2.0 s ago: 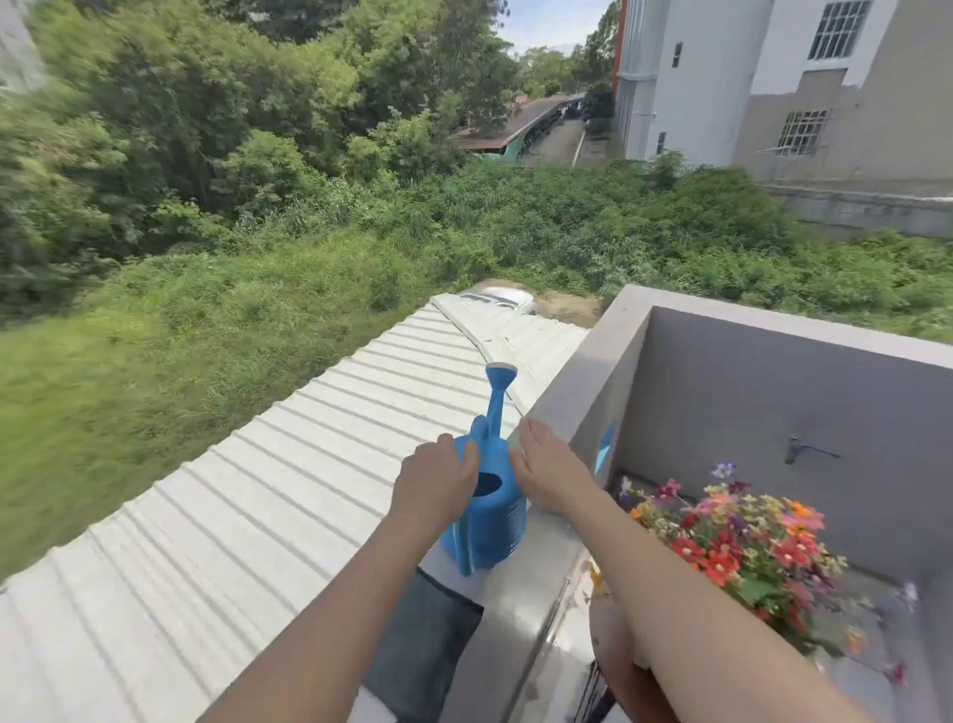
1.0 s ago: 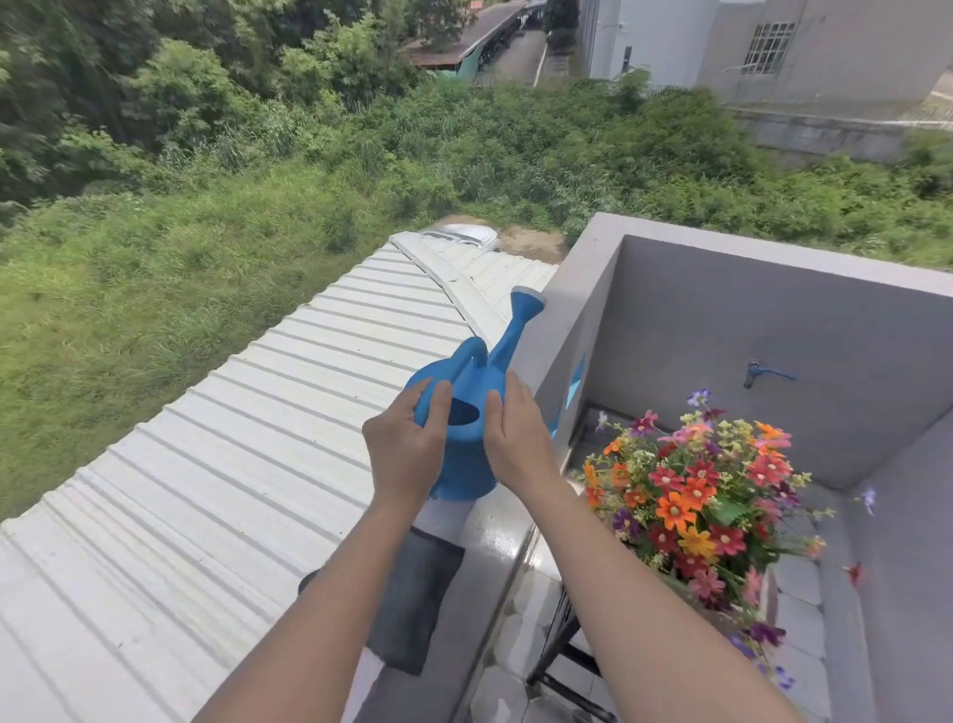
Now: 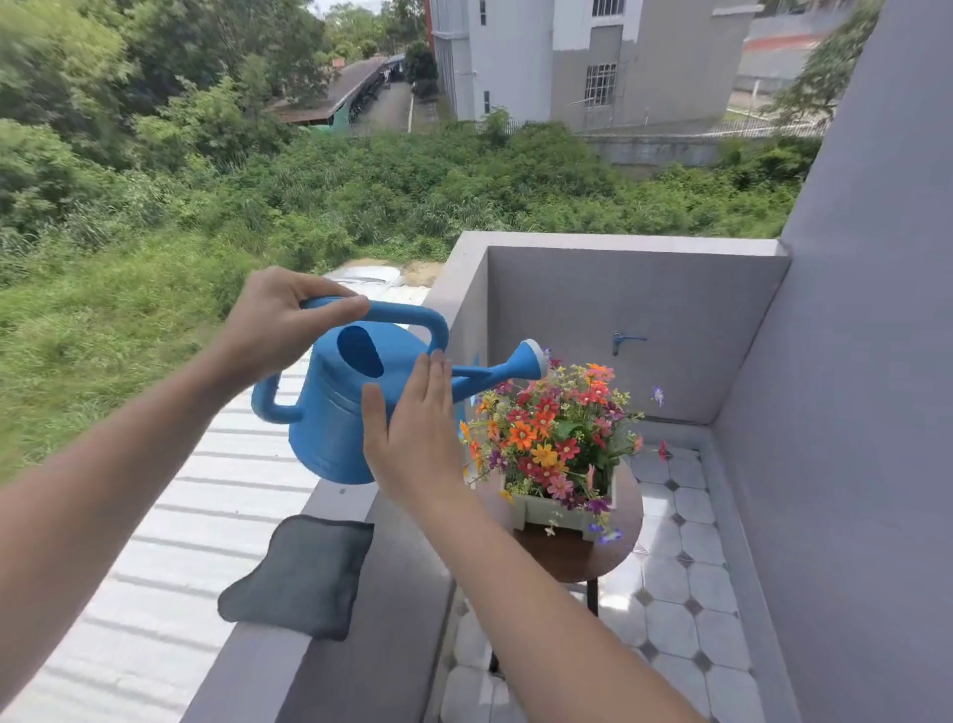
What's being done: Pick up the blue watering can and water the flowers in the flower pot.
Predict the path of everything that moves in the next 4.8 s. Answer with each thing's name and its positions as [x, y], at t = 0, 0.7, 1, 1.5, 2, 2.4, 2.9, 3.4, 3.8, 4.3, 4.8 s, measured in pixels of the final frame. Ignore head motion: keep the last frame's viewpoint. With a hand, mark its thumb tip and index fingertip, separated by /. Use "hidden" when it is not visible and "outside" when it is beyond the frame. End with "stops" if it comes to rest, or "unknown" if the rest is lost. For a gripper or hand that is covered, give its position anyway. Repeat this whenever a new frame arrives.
blue watering can: [357, 395] [347, 378] [321, 377] [317, 389] [283, 410] [301, 374] [288, 380] [285, 361] [339, 358] [303, 336] [336, 350]
left hand: [365, 300]/[368, 307] [413, 305]/[408, 304] [402, 308]/[392, 308] [390, 304]/[387, 309] [378, 319]/[371, 330] [395, 275]/[386, 286] [388, 280]/[377, 290] [382, 267]/[369, 279] [434, 261]/[419, 277] [397, 237]/[382, 250] [430, 261]/[417, 274]
right hand: [372, 383]/[428, 349] [367, 377]/[426, 360] [343, 382]/[407, 365] [341, 388]/[408, 368] [313, 413]/[386, 392] [333, 371]/[402, 356] [324, 374]/[392, 362] [321, 360]/[384, 348] [373, 351]/[433, 337] [341, 325]/[396, 319] [368, 341]/[424, 339]

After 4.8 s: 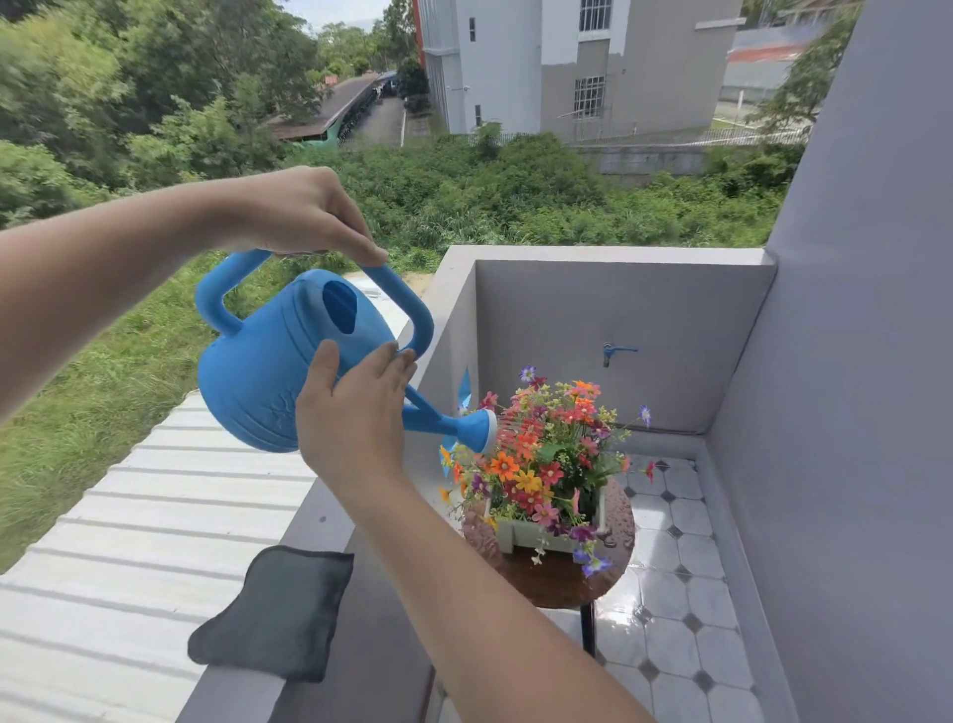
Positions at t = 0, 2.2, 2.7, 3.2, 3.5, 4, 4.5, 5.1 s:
blue watering can: [290, 358] [274, 315] [290, 344] [234, 384] [285, 393] [324, 414] [309, 433] [305, 447]
left hand: [391, 260]/[379, 275] [398, 210]/[373, 219] [401, 247]/[375, 252] [358, 283]/[331, 302] [359, 271]/[344, 293] [289, 308]/[294, 320] [250, 384]/[252, 379] [251, 414]/[255, 406]
right hand: [325, 347]/[392, 345] [319, 304]/[388, 307] [332, 330]/[405, 331] [279, 378]/[358, 373] [319, 370]/[394, 352] [323, 377]/[376, 342] [306, 408]/[334, 370] [305, 432]/[328, 394]

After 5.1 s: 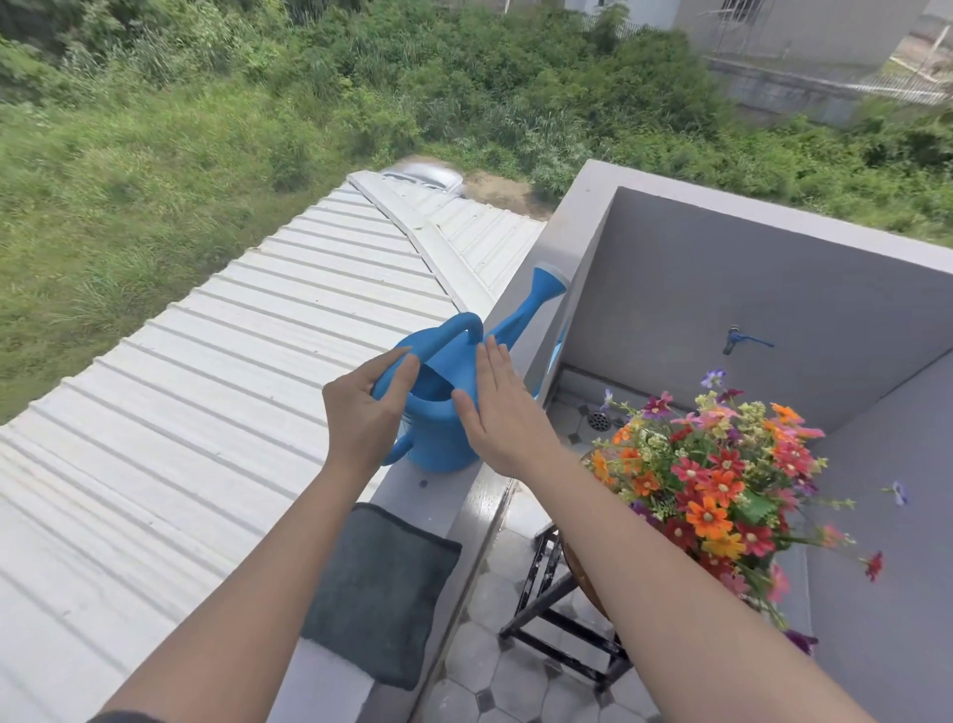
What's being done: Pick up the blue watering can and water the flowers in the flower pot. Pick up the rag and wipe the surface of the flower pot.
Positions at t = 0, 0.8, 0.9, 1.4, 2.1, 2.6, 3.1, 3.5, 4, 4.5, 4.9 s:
dark gray rag: [381, 592] [381, 592] [381, 592] [398, 577] [453, 599] outside [578, 580] [608, 549] [678, 460] [687, 446] [731, 472]
pale green flower pot with colorful flowers: [718, 499] [718, 499] [718, 499] [718, 499] [718, 499] [718, 499] [679, 502] [699, 506] [725, 469] [735, 460] [748, 452]
left hand: [409, 358]/[420, 353] [314, 442]/[341, 431] [328, 486]/[332, 479] [378, 501]/[355, 519] [430, 520]/[412, 551] [591, 720]/[588, 678] [567, 564]/[559, 545] [605, 527]/[591, 509] [688, 469]/[653, 432] [681, 442]/[658, 414] [745, 478]/[723, 457]
right hand: [456, 389]/[482, 343] [459, 481]/[491, 449] [435, 516]/[467, 484] [430, 520]/[447, 518] [507, 535]/[520, 530] [660, 671]/[650, 672] [735, 611]/[721, 569] [755, 572]/[736, 556] [746, 474]/[759, 506] [751, 464]/[775, 493] [768, 461]/[791, 496]

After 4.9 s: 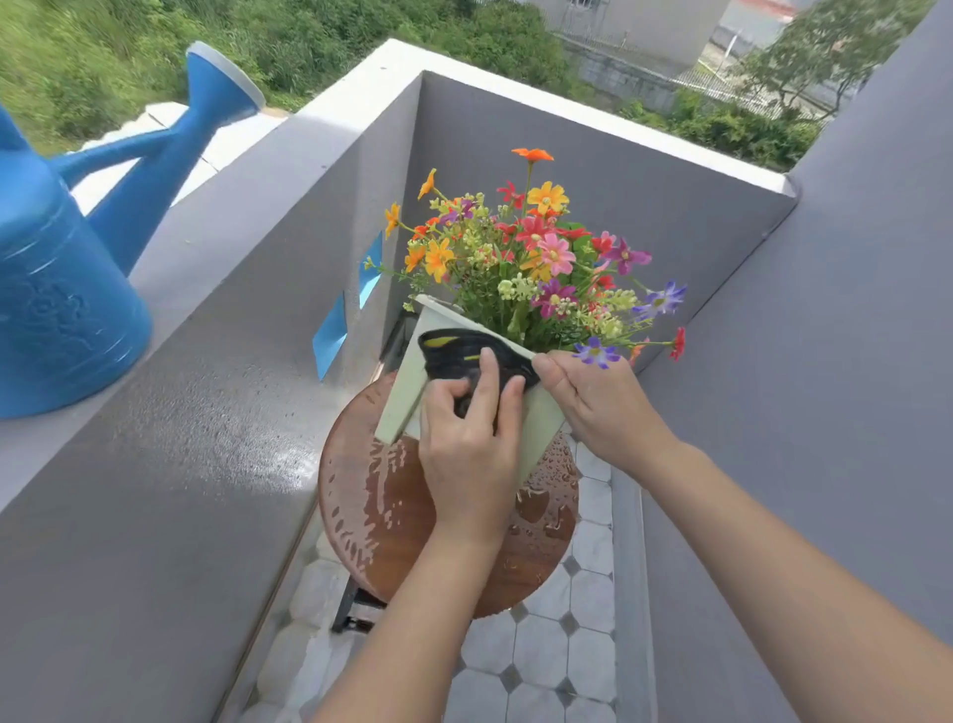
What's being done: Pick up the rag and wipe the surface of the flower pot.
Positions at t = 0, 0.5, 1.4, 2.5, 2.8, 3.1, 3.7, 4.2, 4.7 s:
dark gray rag: [474, 365] [513, 434] [401, 404] [364, 412] [371, 416] [407, 421] [491, 425] [494, 410] [464, 348]
pale green flower pot with colorful flowers: [514, 343] [509, 346] [501, 344] [488, 359] [490, 358] [523, 361] [526, 363] [527, 366] [543, 378]
left hand: [511, 379]/[488, 356] [537, 455]/[523, 420] [423, 417]/[402, 393] [430, 416]/[406, 386] [438, 415]/[408, 407] [462, 429]/[419, 391] [496, 470]/[472, 416] [509, 431]/[484, 390] [471, 357]/[475, 332]
right hand: [537, 351]/[564, 394] [548, 355]/[575, 399] [537, 345]/[571, 391] [532, 362]/[538, 379] [491, 391]/[501, 352] [471, 362]/[501, 342] [563, 382]/[549, 381] [579, 389]/[574, 421] [567, 381]/[566, 414]

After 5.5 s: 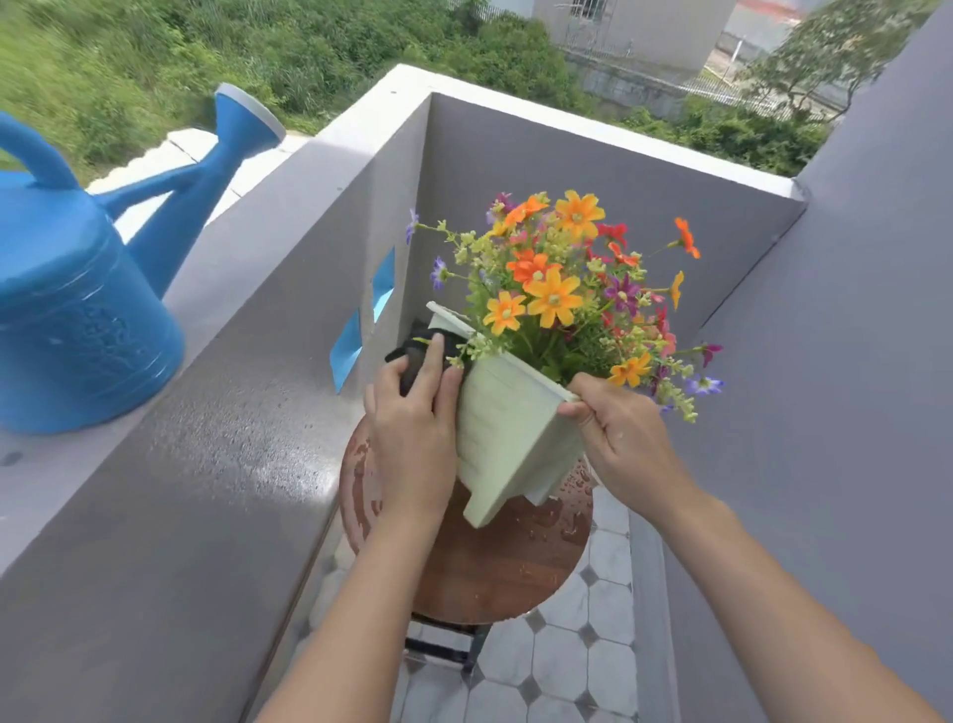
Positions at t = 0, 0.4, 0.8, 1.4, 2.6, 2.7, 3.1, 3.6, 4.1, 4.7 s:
dark gray rag: [426, 358] [451, 370] [494, 422] [411, 354] [388, 421] [389, 422] [402, 448] [475, 397] [514, 372] [484, 409]
pale green flower pot with colorful flowers: [533, 380] [520, 379] [516, 375] [523, 389] [521, 395] [521, 397] [519, 391] [544, 392] [573, 390] [573, 387]
left hand: [452, 371]/[436, 348] [481, 387]/[468, 362] [515, 441]/[495, 406] [417, 353]/[406, 337] [442, 347]/[410, 380] [441, 347]/[410, 380] [442, 349]/[412, 389] [485, 381]/[490, 365] [517, 392]/[518, 353] [491, 415]/[489, 398]
right hand: [569, 388]/[590, 422] [553, 393]/[573, 427] [558, 391]/[578, 418] [566, 403]/[582, 428] [480, 478]/[467, 435] [484, 443]/[473, 388] [470, 393]/[488, 381] [549, 383]/[558, 420] [589, 380]/[595, 421] [601, 374]/[607, 421]

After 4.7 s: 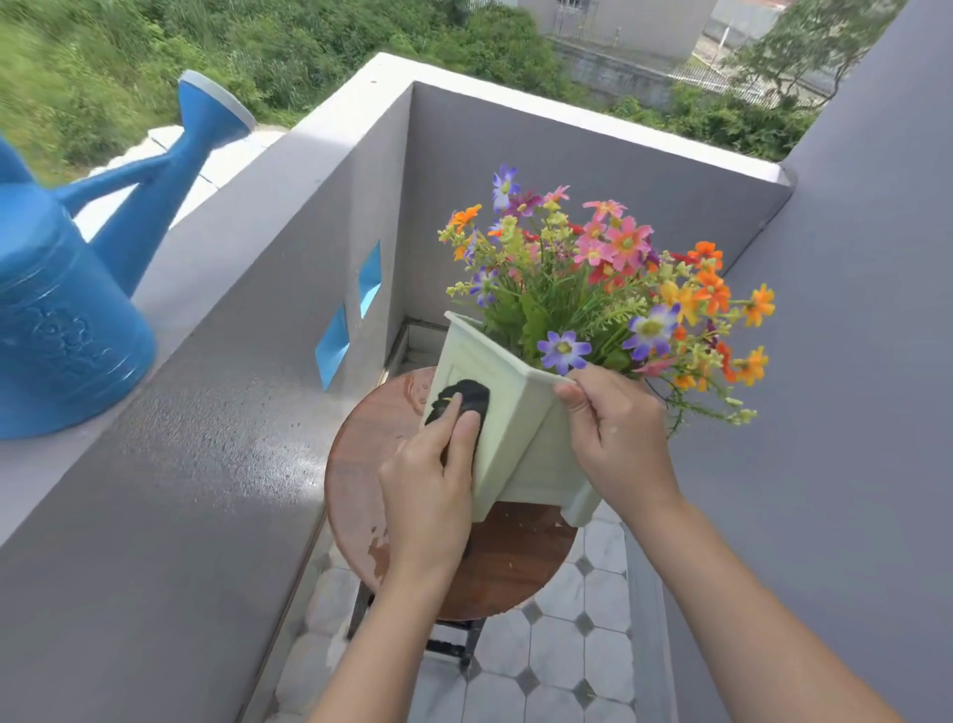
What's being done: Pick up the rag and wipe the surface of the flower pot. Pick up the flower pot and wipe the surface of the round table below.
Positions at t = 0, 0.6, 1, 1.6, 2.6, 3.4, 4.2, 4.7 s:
dark gray rag: [460, 405] [509, 390] [420, 415] [399, 424] [444, 367] [517, 374] [486, 507] [504, 532]
pale green flower pot with colorful flowers: [548, 380] [553, 378] [539, 387] [520, 392] [550, 375] [643, 348] [703, 378] [715, 389]
left hand: [466, 411]/[465, 393] [513, 416]/[508, 376] [412, 336]/[423, 382] [426, 342]/[405, 365] [460, 346]/[451, 395] [547, 260]/[516, 308] [487, 586]/[503, 543] [549, 579]/[505, 532]
right hand: [574, 367]/[584, 414] [577, 359]/[581, 402] [582, 379]/[594, 421] [603, 390]/[570, 388] [602, 373]/[595, 374] [708, 386]/[717, 378] [743, 437]/[760, 419] [746, 442]/[772, 429]

